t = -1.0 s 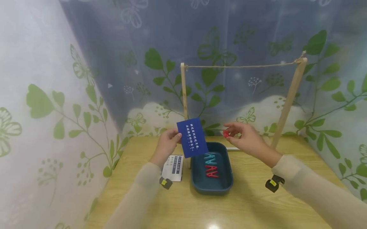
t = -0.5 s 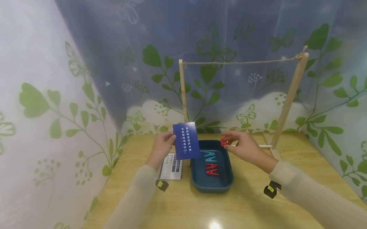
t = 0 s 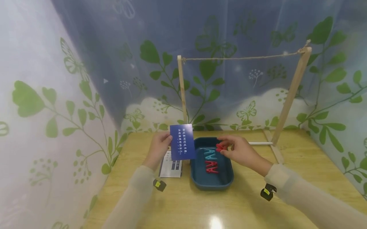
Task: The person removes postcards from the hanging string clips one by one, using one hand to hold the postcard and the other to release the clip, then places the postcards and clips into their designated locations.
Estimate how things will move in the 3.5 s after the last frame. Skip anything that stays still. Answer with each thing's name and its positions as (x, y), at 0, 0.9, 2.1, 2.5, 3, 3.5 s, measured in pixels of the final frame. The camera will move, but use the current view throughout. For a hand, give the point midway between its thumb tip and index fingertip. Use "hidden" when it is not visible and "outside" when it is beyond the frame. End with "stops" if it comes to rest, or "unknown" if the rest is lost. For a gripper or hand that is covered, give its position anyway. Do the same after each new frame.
blue postcard with white text: (182, 142) (176, 147) (171, 157) (171, 158) (171, 161) (171, 163)
red clothespin: (220, 148) (215, 157) (211, 170) (210, 171) stops
left hand: (174, 134) (167, 139) (164, 147) (164, 149) (165, 152) (166, 154)
right hand: (217, 143) (210, 155) (207, 167) (206, 169) (205, 170) (204, 171)

